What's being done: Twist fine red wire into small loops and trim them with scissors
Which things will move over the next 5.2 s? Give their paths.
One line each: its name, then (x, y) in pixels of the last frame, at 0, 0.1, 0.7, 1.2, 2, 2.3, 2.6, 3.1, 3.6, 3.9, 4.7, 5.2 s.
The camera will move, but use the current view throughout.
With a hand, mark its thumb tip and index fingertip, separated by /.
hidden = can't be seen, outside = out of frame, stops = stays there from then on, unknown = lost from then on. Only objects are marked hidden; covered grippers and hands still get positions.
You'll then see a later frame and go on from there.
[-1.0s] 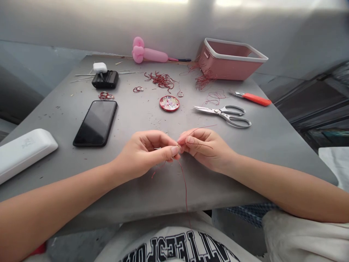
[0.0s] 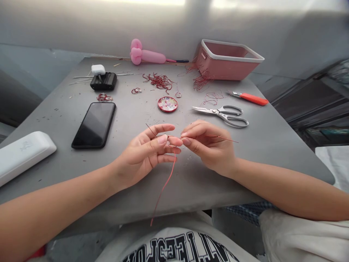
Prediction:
red wire with white bead: (170, 143) (171, 144) (172, 155) (170, 143) (177, 162) (176, 162) (173, 146) (173, 153) (175, 153) (176, 155) stops
left hand: (171, 140)/(174, 129) (177, 148)/(175, 132) (176, 149)/(180, 146) (173, 138)/(174, 134) (178, 158)/(182, 159) (178, 158)/(183, 159) (173, 141)/(175, 139) (176, 150)/(179, 149) (177, 152)/(179, 148) (180, 152)/(182, 150) (185, 163)/(177, 147) (178, 157)/(178, 144)
right hand: (182, 143)/(184, 143) (181, 146)/(183, 146) (182, 149)/(179, 146) (196, 126)/(205, 114) (189, 162)/(180, 166) (182, 163)/(181, 167) (186, 149)/(184, 155) (181, 152)/(182, 150) (180, 154)/(178, 151) (178, 157)/(178, 155) (182, 161)/(183, 163) (182, 157)/(182, 162)

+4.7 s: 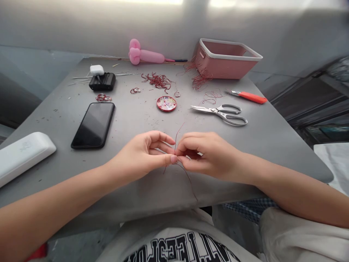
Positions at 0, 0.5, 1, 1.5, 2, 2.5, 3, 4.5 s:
red wire with white bead: (176, 156) (175, 155) (172, 152) (166, 144) (170, 148) (172, 148) (168, 146) (169, 142)
left hand: (183, 162)/(175, 146) (176, 156)/(176, 143) (175, 153)/(171, 140) (171, 143)/(161, 130) (173, 148)/(161, 136) (172, 150)/(163, 141) (171, 142)/(156, 133) (168, 135)/(153, 130)
right hand: (180, 159)/(181, 162) (180, 155)/(181, 160) (177, 153)/(178, 157) (168, 179)/(167, 155) (171, 152)/(175, 153) (176, 148)/(181, 155) (172, 149)/(171, 149) (175, 145)/(174, 144)

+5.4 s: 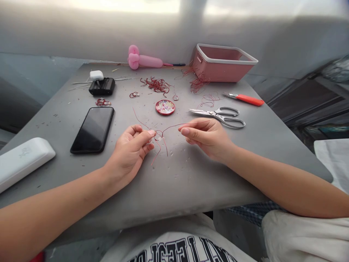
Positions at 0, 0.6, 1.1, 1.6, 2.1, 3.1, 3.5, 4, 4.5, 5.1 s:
red wire with white bead: (160, 136) (158, 134) (158, 136) (172, 154) (172, 157) (175, 159) (174, 160) (174, 160) (173, 158) (175, 156)
left hand: (156, 132)/(143, 131) (155, 131)/(143, 131) (156, 131)/(143, 132) (172, 150)/(156, 145) (174, 154)/(157, 149) (175, 154)/(161, 147) (174, 153)/(160, 148) (175, 155)/(162, 149) (174, 151)/(161, 147) (176, 153)/(164, 148)
right hand: (178, 132)/(176, 131) (227, 102)/(192, 103) (209, 133)/(177, 111) (176, 154)/(174, 155) (174, 162)/(172, 159) (179, 157)/(176, 161) (176, 164)/(173, 163) (178, 158)/(176, 161) (175, 158)/(174, 159) (181, 148)/(177, 153)

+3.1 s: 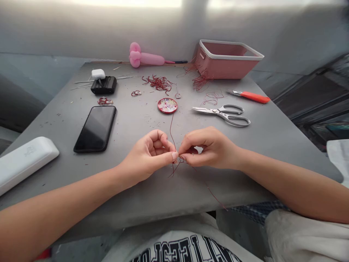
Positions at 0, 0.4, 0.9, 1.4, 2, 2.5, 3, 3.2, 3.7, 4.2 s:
red wire with white bead: (178, 158) (177, 159) (178, 159) (176, 157) (178, 155) (172, 145) (172, 143) (171, 141) (172, 145) (175, 146)
left hand: (179, 153)/(164, 146) (178, 153)/(163, 147) (179, 154)/(165, 148) (178, 151)/(164, 146) (180, 152)/(167, 147) (172, 139)/(159, 136) (170, 139)/(161, 134) (168, 137)/(158, 133) (173, 142)/(164, 141) (176, 150)/(175, 145)
right hand: (182, 157)/(180, 160) (179, 163)/(176, 162) (182, 157)/(180, 160) (178, 157)/(177, 158) (185, 148)/(180, 152) (178, 153)/(179, 151) (179, 147)/(183, 154) (179, 157)/(183, 160) (179, 151)/(174, 153) (176, 144)/(177, 149)

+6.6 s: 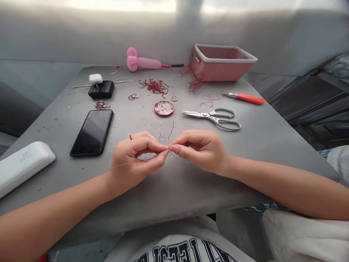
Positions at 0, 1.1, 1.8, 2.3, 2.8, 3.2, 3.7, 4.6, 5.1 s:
red wire with white bead: (168, 148) (170, 152) (167, 149) (160, 137) (156, 136) (157, 137) (159, 142) (149, 128) (168, 150)
silver scissors: (213, 116) (213, 116) hidden hidden (199, 133) (202, 131) (186, 140) (197, 130) hidden
left hand: (165, 152)/(166, 155) (165, 154)/(167, 158) (162, 151)/(165, 153) (155, 140)/(156, 141) (152, 139)/(154, 141) (153, 140)/(153, 145) (157, 146)/(157, 147) (148, 129)/(144, 130) (163, 151)/(162, 157)
right hand: (171, 149)/(169, 153) (192, 133)/(177, 124) unknown

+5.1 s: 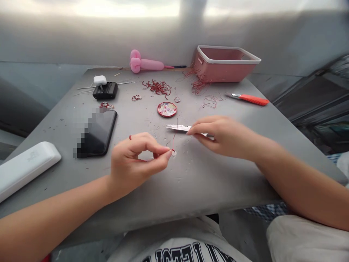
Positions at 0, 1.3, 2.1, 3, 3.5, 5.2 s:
red wire with white bead: (172, 151) (174, 151) (174, 153) (172, 150) (168, 145) (168, 144)
silver scissors: hidden (203, 129) (203, 129) (200, 131) (198, 128) (207, 113)
left hand: (167, 152)/(167, 158) (170, 154)/(168, 160) (171, 154)/(168, 161) (168, 151)/(166, 157) (163, 147)/(163, 152) (168, 143)/(161, 146)

